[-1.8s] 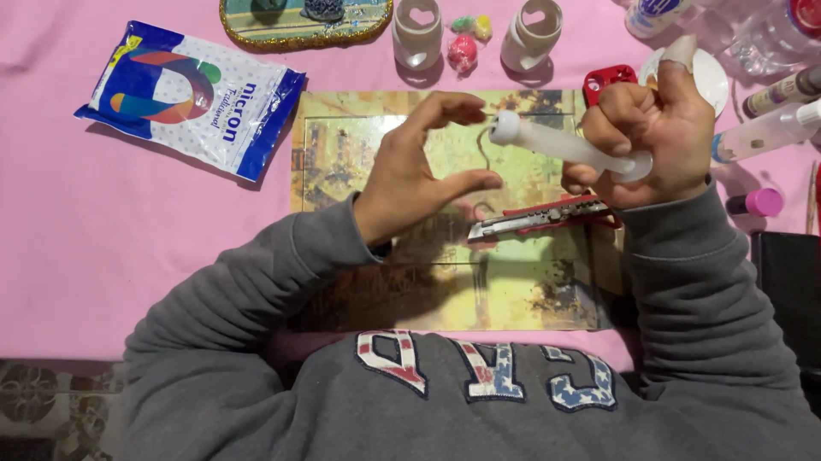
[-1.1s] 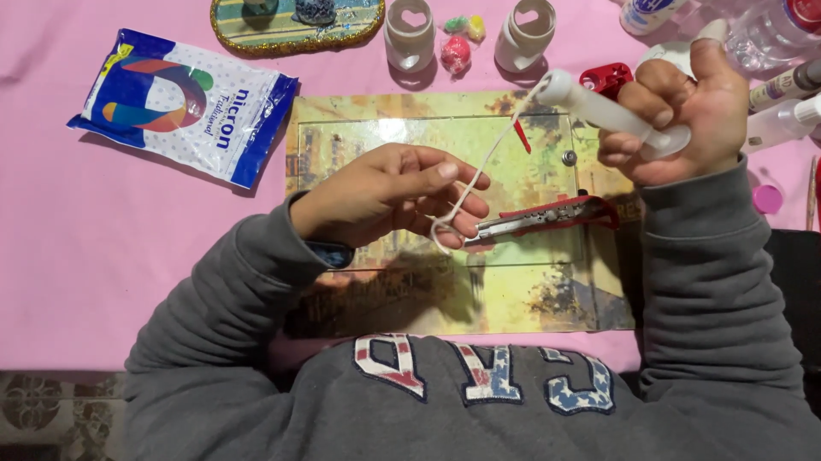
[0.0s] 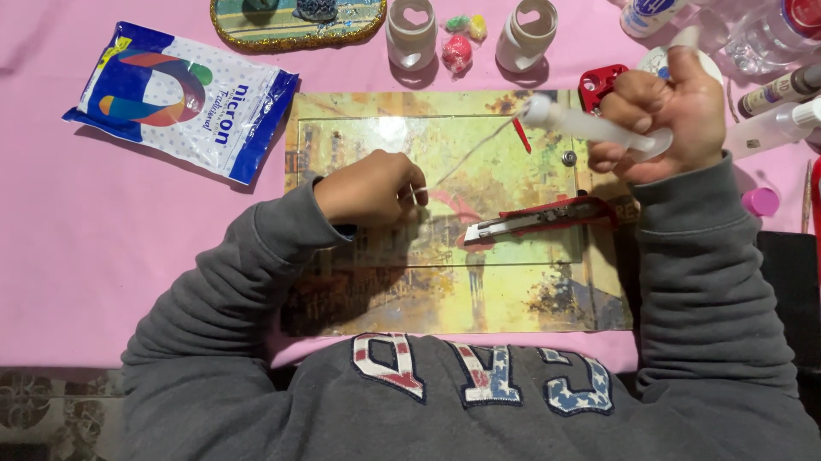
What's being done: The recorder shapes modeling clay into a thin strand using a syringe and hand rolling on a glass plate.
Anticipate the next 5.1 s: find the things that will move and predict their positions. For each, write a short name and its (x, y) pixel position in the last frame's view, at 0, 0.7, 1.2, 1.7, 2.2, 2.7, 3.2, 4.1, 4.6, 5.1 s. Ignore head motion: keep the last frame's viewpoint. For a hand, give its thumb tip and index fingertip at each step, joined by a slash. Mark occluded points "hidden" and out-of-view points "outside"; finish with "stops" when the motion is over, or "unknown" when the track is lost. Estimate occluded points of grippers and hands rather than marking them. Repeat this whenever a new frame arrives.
translucent plastic syringe: (590, 127) (538, 169) (538, 162) (527, 176) (564, 185) (556, 182) (548, 180) (528, 160) (527, 159) (535, 157)
thin white clay strand: (464, 156) (460, 194) (456, 169) (447, 189) (442, 182) (438, 174) (434, 167) (447, 158) (444, 182) (446, 186)
left hand: (411, 212)/(418, 205) (490, 187)/(474, 135) (481, 172)/(465, 144) (499, 210)/(494, 146) (527, 182)/(515, 183) (525, 183)/(514, 189) (526, 170)/(521, 176) (473, 164)/(463, 130) (469, 160)/(461, 138) (466, 156)/(464, 145)
right hand: (679, 39)/(660, 107) (626, 66)/(601, 148) (633, 61)/(601, 143) (631, 73)/(589, 157) (653, 102)/(544, 174) (621, 129)/(559, 195) (623, 121)/(571, 186) (630, 85)/(586, 154) (637, 82)/(584, 153) (648, 80)/(594, 148)

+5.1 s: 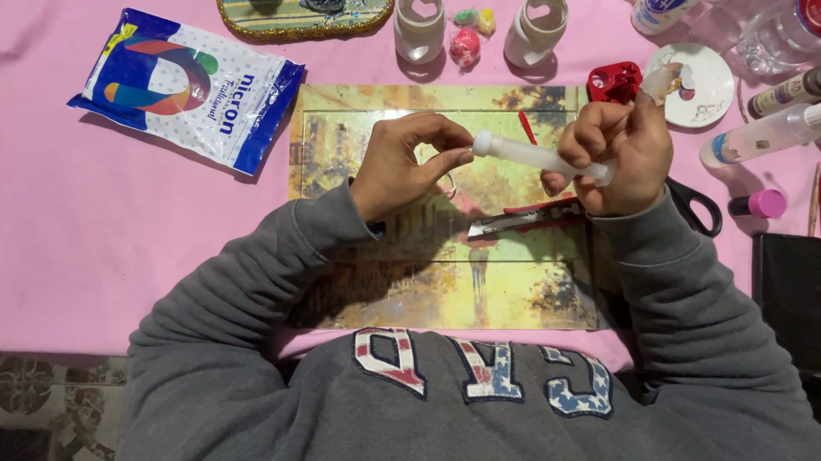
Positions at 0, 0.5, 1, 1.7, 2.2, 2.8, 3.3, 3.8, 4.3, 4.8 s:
translucent plastic syringe: (541, 156) (518, 131) (502, 125) (513, 121) stops
thin white clay strand: (452, 183) (448, 175) (441, 165) (447, 179) (443, 176) (447, 170) (450, 169) (450, 174) (440, 174) (429, 183)
left hand: (473, 153)/(471, 142) (458, 128)/(468, 115) (479, 125)/(485, 109) (408, 150)/(418, 145) (386, 162)/(388, 158) (382, 176)/(387, 165) (380, 180)/(380, 158) (373, 180)/(380, 167) (367, 187)/(375, 183) (368, 201)/(370, 188)
right hand: (658, 80)/(601, 148) (501, 163)/(527, 170) (494, 176)/(486, 158) (477, 204)/(473, 197) (498, 186)/(497, 178) (517, 168)/(509, 165) (530, 156)/(518, 148) (520, 143)/(516, 160) (497, 131)/(510, 159) (485, 162)/(500, 160)

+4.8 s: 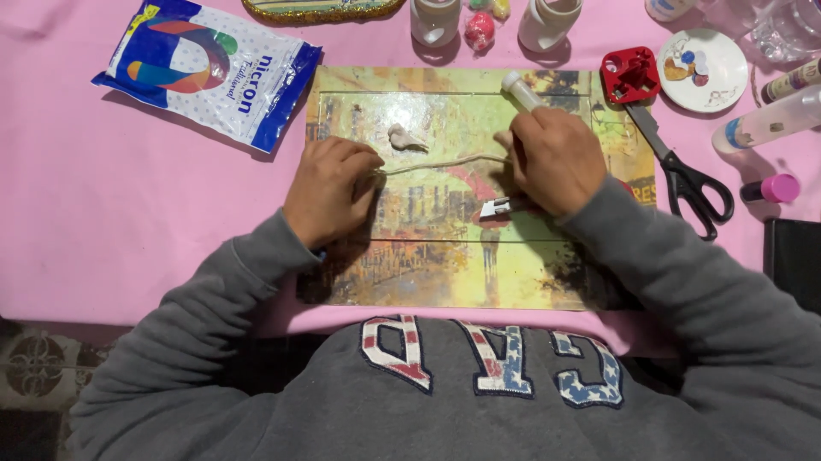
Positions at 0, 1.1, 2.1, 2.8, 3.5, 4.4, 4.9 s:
thin white clay strand: (443, 164) (435, 169) (446, 173) (440, 166) (438, 173) (457, 185) (453, 187)
red utility knife: (511, 205) (570, 195) (603, 191) (597, 167) stops
left hand: (378, 182)/(380, 168) (447, 243)/(400, 171) (449, 244)/(405, 174) (458, 245)/(411, 168) (399, 203)/(390, 168) (453, 229)/(437, 168) (460, 264)/(426, 187)
right hand: (502, 142)/(519, 140) (442, 231)/(451, 163) (505, 216)/(525, 162) (445, 201)/(459, 136) (481, 164)/(480, 142) (469, 251)/(480, 184) (463, 242)/(474, 172)

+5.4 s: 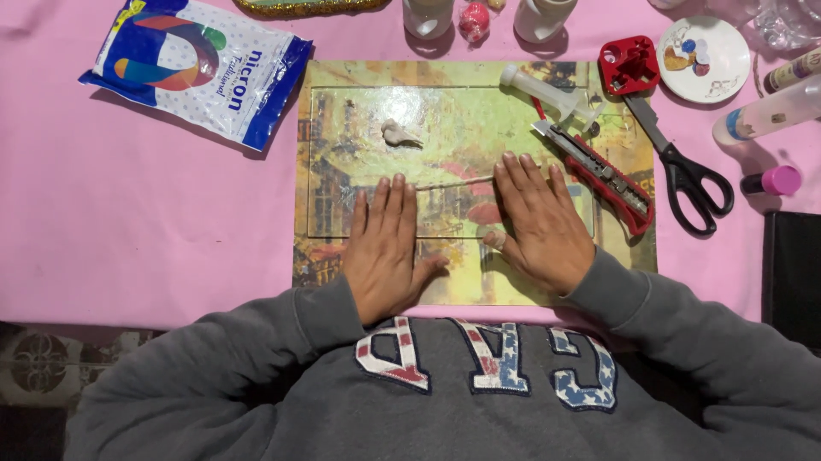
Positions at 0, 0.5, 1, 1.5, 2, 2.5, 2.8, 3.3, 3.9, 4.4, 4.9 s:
thin white clay strand: (453, 183) (451, 183) (448, 181) (448, 180) (447, 171) (444, 173) (434, 178) (469, 180) stops
left hand: (451, 263)/(411, 188) (442, 257)/(394, 185) (440, 264)/(393, 192) (442, 267)/(396, 194) (408, 222)/(390, 178) (388, 185)/(383, 182) (371, 164)/(364, 166) (483, 245)/(462, 171) stops
right hand: (478, 238)/(493, 167) (488, 231)/(509, 161) (483, 210)/(503, 142) (481, 221)/(499, 151) (505, 173)/(506, 134) (509, 160)/(517, 160) (495, 178)/(499, 174) (474, 249)/(494, 179) (465, 261)/(485, 173) (458, 261)/(475, 173) (465, 249)/(479, 170)

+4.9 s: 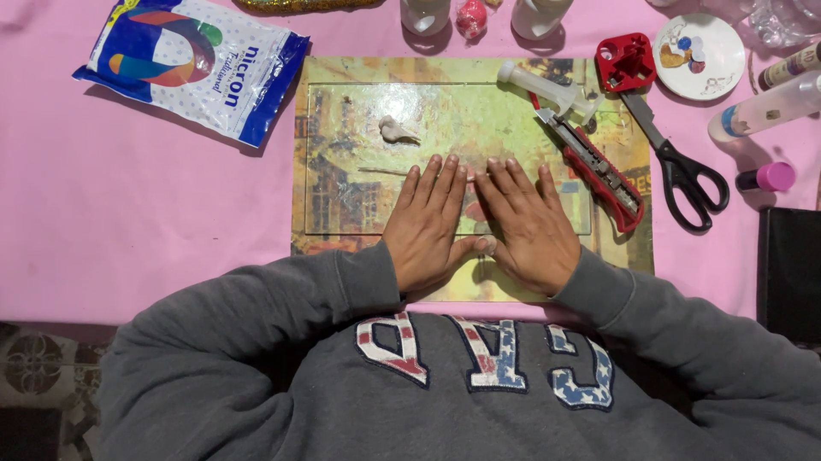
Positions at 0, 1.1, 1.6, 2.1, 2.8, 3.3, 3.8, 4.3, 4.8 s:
thin white clay strand: (470, 178) (459, 182) (475, 179) (482, 176) (413, 177) (413, 175) (413, 173) stops
left hand: (489, 244)/(463, 170) (477, 248)/(448, 173) (492, 251)/(467, 174) (497, 246)/(475, 171) (501, 246)/(479, 172) (499, 250)/(475, 171) (505, 247)/(480, 168) (511, 243)/(489, 162) (519, 240)/(494, 160)
right hand: (468, 247)/(481, 170) (478, 246)/(491, 172) (479, 228)/(494, 155) (484, 232)/(497, 154) (483, 248)/(490, 168) (491, 229)/(498, 153) (496, 222)/(506, 147) (495, 219)/(502, 144) (490, 215)/(495, 142)

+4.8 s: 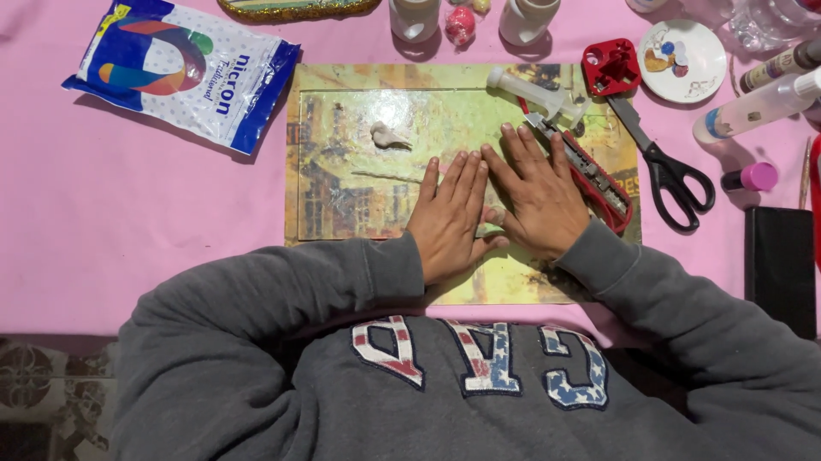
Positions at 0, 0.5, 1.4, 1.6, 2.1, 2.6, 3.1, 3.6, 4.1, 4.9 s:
thin white clay strand: (413, 179) (431, 183) (416, 190) (412, 190) (403, 186) (419, 178) (451, 178) (461, 177) (459, 186) (439, 189)
left hand: (511, 243)/(485, 165) (424, 230)/(392, 166) (419, 252)/(380, 185) (419, 245)/(378, 178) (423, 245)/(383, 179) (354, 191)/(355, 166) (389, 182)/(385, 183) (442, 218)/(431, 168) (463, 272)/(430, 193) (454, 262)/(411, 188)
right hand: (482, 218)/(486, 148) (474, 231)/(468, 170) (445, 251)/(447, 178) (435, 255)/(439, 182) (408, 261)/(411, 185) (483, 179)/(484, 154) (509, 178)/(517, 177) (476, 233)/(490, 179) (467, 228)/(484, 161) (444, 252)/(450, 177)

